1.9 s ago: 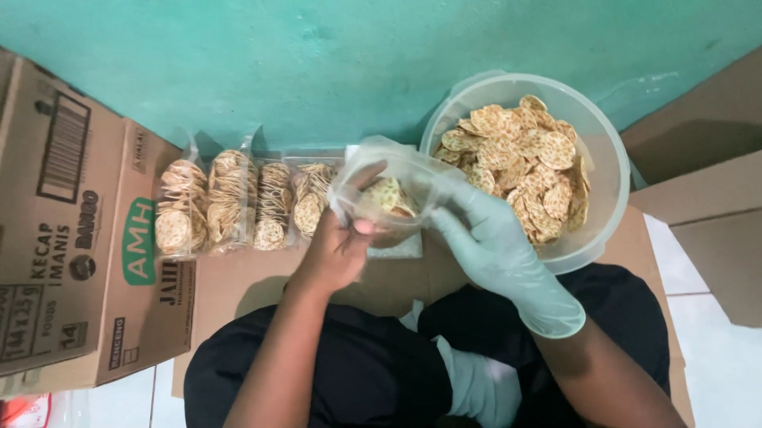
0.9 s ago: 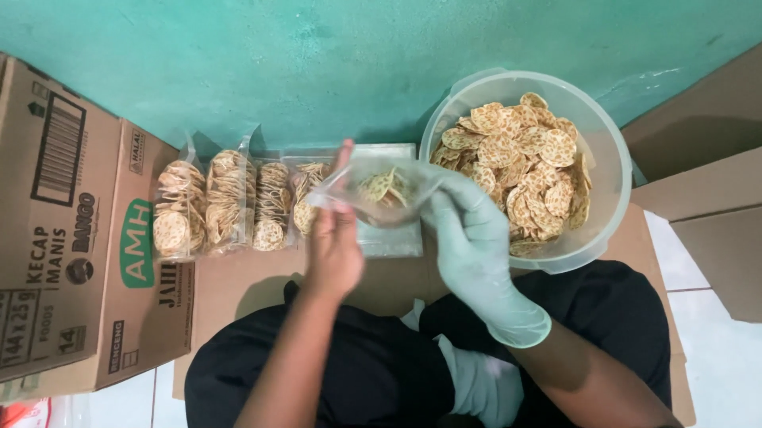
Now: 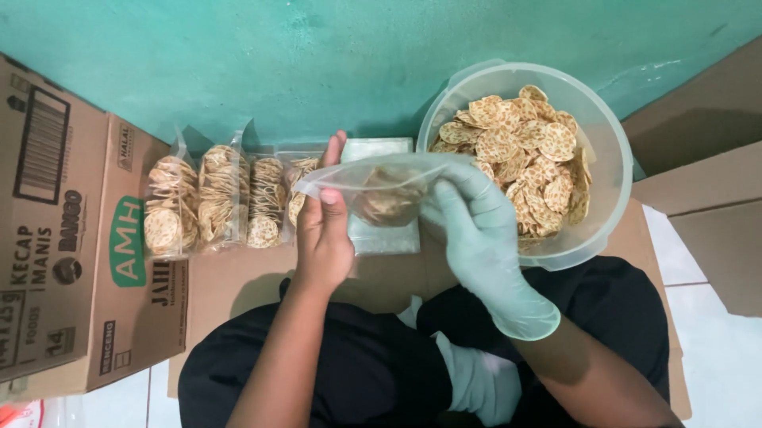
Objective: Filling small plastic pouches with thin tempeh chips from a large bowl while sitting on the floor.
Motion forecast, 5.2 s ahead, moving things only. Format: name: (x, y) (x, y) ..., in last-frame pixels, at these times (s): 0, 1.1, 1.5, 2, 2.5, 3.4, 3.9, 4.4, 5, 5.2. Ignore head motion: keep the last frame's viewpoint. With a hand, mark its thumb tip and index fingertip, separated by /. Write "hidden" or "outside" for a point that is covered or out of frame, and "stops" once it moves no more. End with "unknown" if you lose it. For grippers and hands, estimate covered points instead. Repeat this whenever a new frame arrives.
clear plastic pouch partly filled with chips: (383, 193) (398, 184) (383, 190) (380, 194) (379, 199) (373, 199) (372, 208) (371, 195) (364, 205) (365, 205)
left hand: (324, 189)/(333, 135) (407, 240)/(383, 203) (407, 222)/(387, 179) (417, 241)/(387, 172) (407, 223)/(377, 172) (409, 214)/(383, 175) (409, 214)/(389, 177) (398, 239)/(369, 177) (388, 218)/(372, 171) (389, 215)/(373, 173)
right hand: (447, 189)/(434, 168) (432, 194)/(429, 156) (433, 195)/(417, 164) (437, 193)/(416, 178) (446, 201)/(436, 158) (390, 223)/(382, 202) (415, 217)/(402, 193) (376, 196)/(383, 203) (384, 184)/(387, 187) (391, 184)/(393, 184)

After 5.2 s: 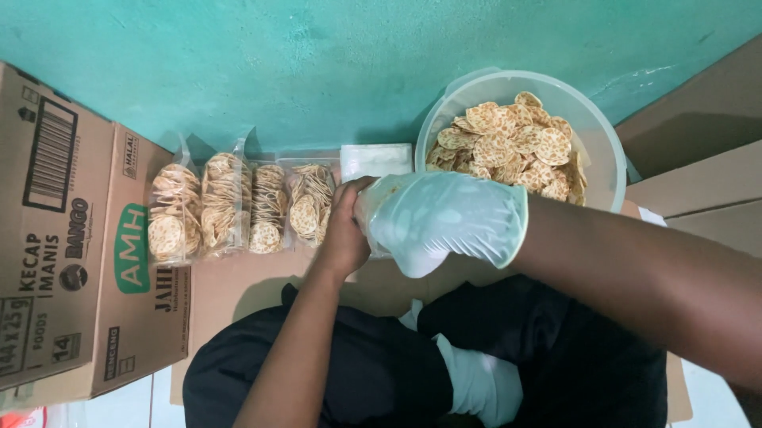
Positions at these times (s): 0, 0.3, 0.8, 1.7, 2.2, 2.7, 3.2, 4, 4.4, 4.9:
clear plastic pouch partly filled with chips: (367, 212) (348, 223) (357, 215) (369, 209) (390, 207) (393, 214) (400, 205) stops
left hand: (390, 221)/(374, 181) (390, 220)/(372, 188) (383, 227)/(369, 181) (405, 230)/(374, 171) (413, 251)/(364, 168) (411, 247)/(382, 170) (426, 239)/(383, 155) (425, 233)/(385, 163) (424, 233)/(388, 164) (432, 238)/(382, 158)
right hand: (393, 191)/(395, 190) (449, 146)/(449, 144) (440, 185)/(438, 180) (385, 244)/(383, 225) (434, 226)/(408, 212) (432, 213)/(419, 204) (483, 198)/(478, 171) (469, 222)/(466, 197) (476, 210)/(471, 199) (472, 222)/(467, 197)

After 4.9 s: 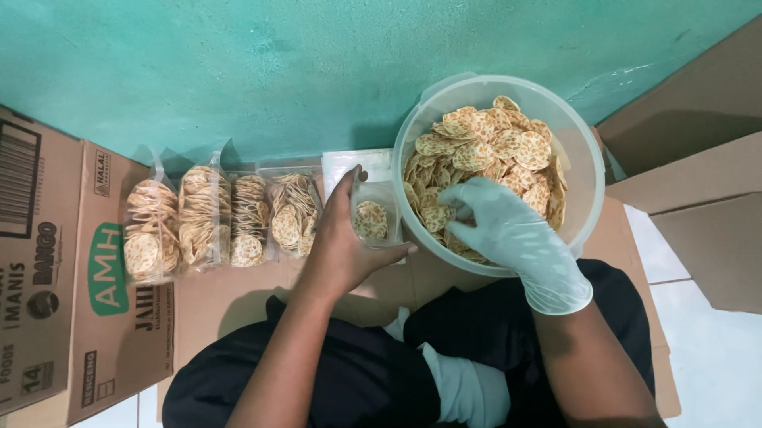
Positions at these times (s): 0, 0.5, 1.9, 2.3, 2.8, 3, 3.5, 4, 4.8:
round tempeh chip: hidden hidden hidden hidden (436, 187) (427, 199) (431, 183) (394, 206) (371, 226)
right hand: (451, 229)/(446, 204) (450, 217)/(446, 201) (458, 205)/(456, 167) (458, 218)/(464, 174) (453, 207)/(449, 192) (449, 213)/(443, 199) (464, 194)/(448, 185) (432, 236)/(406, 202) (452, 216)/(439, 193)

